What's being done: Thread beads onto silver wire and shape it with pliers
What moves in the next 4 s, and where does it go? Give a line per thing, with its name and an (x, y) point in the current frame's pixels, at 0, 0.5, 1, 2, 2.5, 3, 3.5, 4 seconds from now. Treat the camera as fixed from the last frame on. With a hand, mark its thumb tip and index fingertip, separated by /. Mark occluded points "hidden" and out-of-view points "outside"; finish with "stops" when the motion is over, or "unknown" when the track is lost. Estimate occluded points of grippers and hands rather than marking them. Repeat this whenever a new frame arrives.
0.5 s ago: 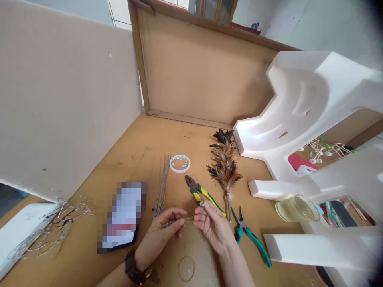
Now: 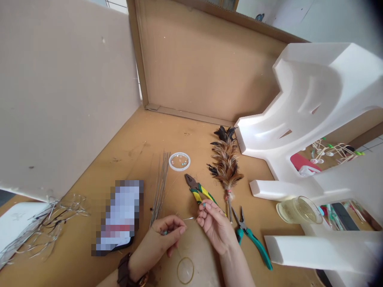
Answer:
silver wire with beads: (188, 219) (187, 219) (187, 220) (188, 220) (189, 219) (179, 228) (187, 223) (204, 224)
left hand: (188, 228)/(184, 233) (187, 228)/(183, 233) (187, 228)/(183, 233) (188, 227)/(184, 233) (187, 228)/(184, 233) (177, 216)/(185, 225) (167, 213)/(175, 209) (182, 213)/(188, 214)
right hand: (206, 207)/(204, 203) (206, 207)/(205, 203) (207, 206)/(207, 202) (207, 208)/(207, 203) (203, 213)/(206, 199) (192, 221)/(186, 220) (206, 214)/(200, 215) (228, 217)/(222, 214)

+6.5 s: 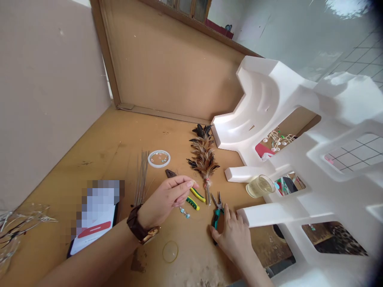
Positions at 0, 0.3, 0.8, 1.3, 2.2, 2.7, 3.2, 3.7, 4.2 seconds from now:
silver wire with beads: (184, 213) (187, 217) (187, 223) (185, 235) (184, 235) (186, 260) (189, 232) (187, 230) (183, 226)
teal needle-nose pliers: (218, 214) (222, 215) (225, 214) (226, 209) (228, 215) (241, 239) (245, 228) (242, 232) (239, 226)
left hand: (194, 182)/(198, 189) (195, 185)/(201, 192) (196, 186)/(198, 192) (195, 192)/(201, 199) (198, 196)/(201, 205) (206, 242)/(202, 256) (196, 191)/(197, 200) (196, 191)/(197, 198) (203, 205)/(205, 209)
right hand: (214, 226)/(225, 206) (224, 231)/(225, 208) (227, 229)/(222, 210) (227, 221)/(223, 200) (233, 228)/(222, 208) (262, 253)/(254, 262) (254, 242)/(236, 225) (254, 245)/(234, 227) (250, 239)/(233, 226)

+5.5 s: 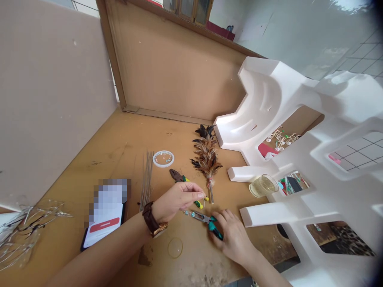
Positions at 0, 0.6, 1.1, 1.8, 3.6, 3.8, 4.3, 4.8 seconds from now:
silver wire with beads: (190, 214) (194, 212) (201, 200) (205, 211) (184, 233) (183, 232) (182, 234) (181, 237)
teal needle-nose pliers: (211, 224) (211, 222) (211, 222) (211, 222) (234, 242) (235, 238) (235, 237) (234, 241)
left hand: (206, 194)/(203, 197) (207, 191)/(204, 196) (196, 180)/(199, 182) (209, 197)/(210, 201) (204, 217)/(203, 221) (203, 216)/(202, 218) (203, 218)/(202, 220) (203, 227)/(200, 228)
right hand: (216, 232)/(211, 215) (208, 202)/(199, 202) (221, 194)/(216, 192) (218, 203)/(212, 200) (251, 279)/(228, 253) (252, 271)/(230, 249) (253, 268)/(228, 245) (252, 271)/(228, 252)

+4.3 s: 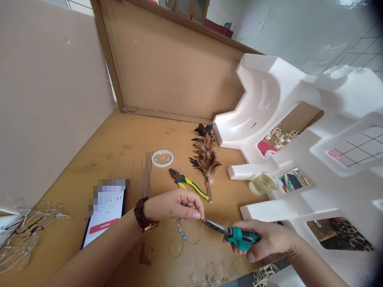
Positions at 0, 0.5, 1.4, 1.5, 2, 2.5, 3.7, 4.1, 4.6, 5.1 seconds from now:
silver wire with beads: (182, 234) (181, 237) (181, 238) (185, 228) (198, 202) (207, 210) (206, 201) (207, 200) (200, 200) (207, 210)
teal needle-nose pliers: (235, 236) (234, 240) (235, 239) (238, 233) (237, 222) (235, 223) (229, 223) (231, 223) (225, 222) (222, 214)
left hand: (203, 218)/(202, 219) (202, 227)/(200, 227) (202, 227)/(199, 224) (204, 215)/(202, 212) (202, 190)/(205, 192) (208, 203)/(208, 211) (204, 202)/(209, 203) (205, 203)/(210, 204) (198, 187)/(201, 194) (202, 191)/(205, 200)
right hand: (253, 266)/(228, 244) (252, 270)/(229, 251) (257, 255)/(242, 251) (258, 251)/(240, 243) (252, 239)/(235, 227) (241, 241)/(228, 223) (232, 243)/(226, 238) (234, 242)/(229, 239) (226, 239)/(218, 229) (225, 230)/(215, 217)

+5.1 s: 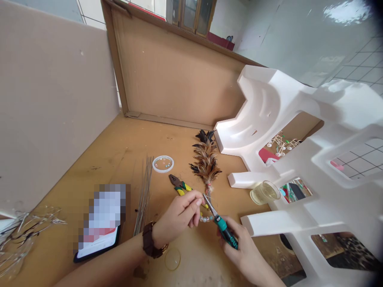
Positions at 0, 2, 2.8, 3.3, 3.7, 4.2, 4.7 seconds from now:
silver wire with beads: (206, 219) (204, 251) (205, 233) (205, 238) (203, 241) (203, 222) (203, 228)
teal needle-nose pliers: (221, 225) (196, 215) (189, 216) stops
left hand: (201, 200)/(204, 209) (189, 221)/(200, 229) (210, 220)/(205, 220) (212, 223)/(206, 224) (211, 225)/(205, 226) (206, 199)/(202, 202) (209, 204)/(208, 212)
right hand: (224, 242)/(215, 228) (199, 221)/(201, 210) (214, 223)/(211, 226) (210, 218)/(210, 231) (209, 221)/(210, 234) (213, 218)/(205, 217) (219, 214)/(210, 216)

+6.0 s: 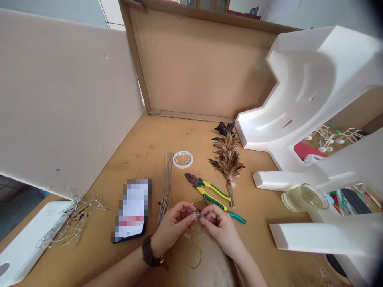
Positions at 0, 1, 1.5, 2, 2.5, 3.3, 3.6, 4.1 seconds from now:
silver wire with beads: (198, 216) (195, 217) (191, 219) (156, 194) (146, 202) (181, 217) (184, 212) (184, 214)
straight silver wire: hidden hidden hidden hidden (166, 194) (208, 173) (217, 168) (230, 169)
left hand: (196, 214)/(195, 211) (189, 206)/(195, 205) (187, 207)/(188, 217) (149, 193)/(152, 198) (132, 196)/(123, 207) (178, 207)/(179, 216) (180, 216)/(183, 211) (182, 243)/(185, 243)
right hand: (201, 217)/(204, 216) (209, 208)/(210, 212) (207, 213)/(207, 219) (191, 237)/(191, 240) (168, 204)/(169, 204) (209, 204)/(206, 201) (215, 202)/(212, 201) (223, 201)/(219, 201)

